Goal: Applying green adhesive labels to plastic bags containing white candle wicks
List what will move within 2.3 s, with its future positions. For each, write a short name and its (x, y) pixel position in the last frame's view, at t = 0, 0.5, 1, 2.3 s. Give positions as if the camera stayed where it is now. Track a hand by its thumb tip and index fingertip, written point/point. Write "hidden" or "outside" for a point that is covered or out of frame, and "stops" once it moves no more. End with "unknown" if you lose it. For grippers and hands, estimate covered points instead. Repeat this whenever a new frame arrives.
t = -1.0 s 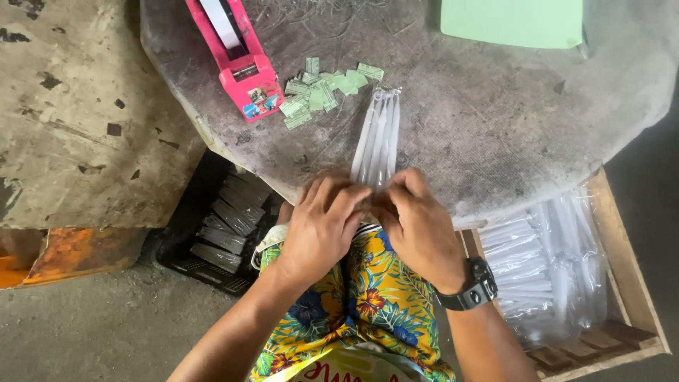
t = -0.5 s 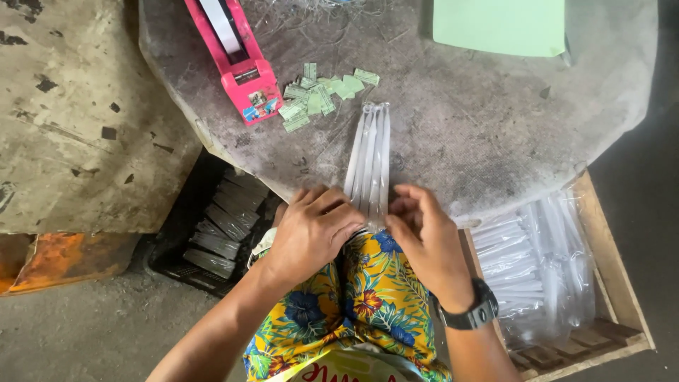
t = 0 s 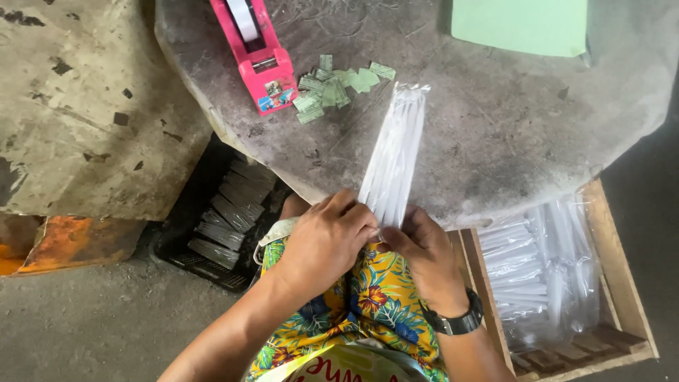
clear plastic bag of white candles: (395, 157) (395, 130) (396, 111) (389, 123)
left hand: (373, 226)/(367, 228) (370, 211)/(354, 203) (295, 113)/(292, 102) (271, 148)/(277, 152)
right hand: (386, 232)/(383, 217) (384, 212)/(383, 199) (379, 187)/(381, 179) (391, 177)/(381, 160)

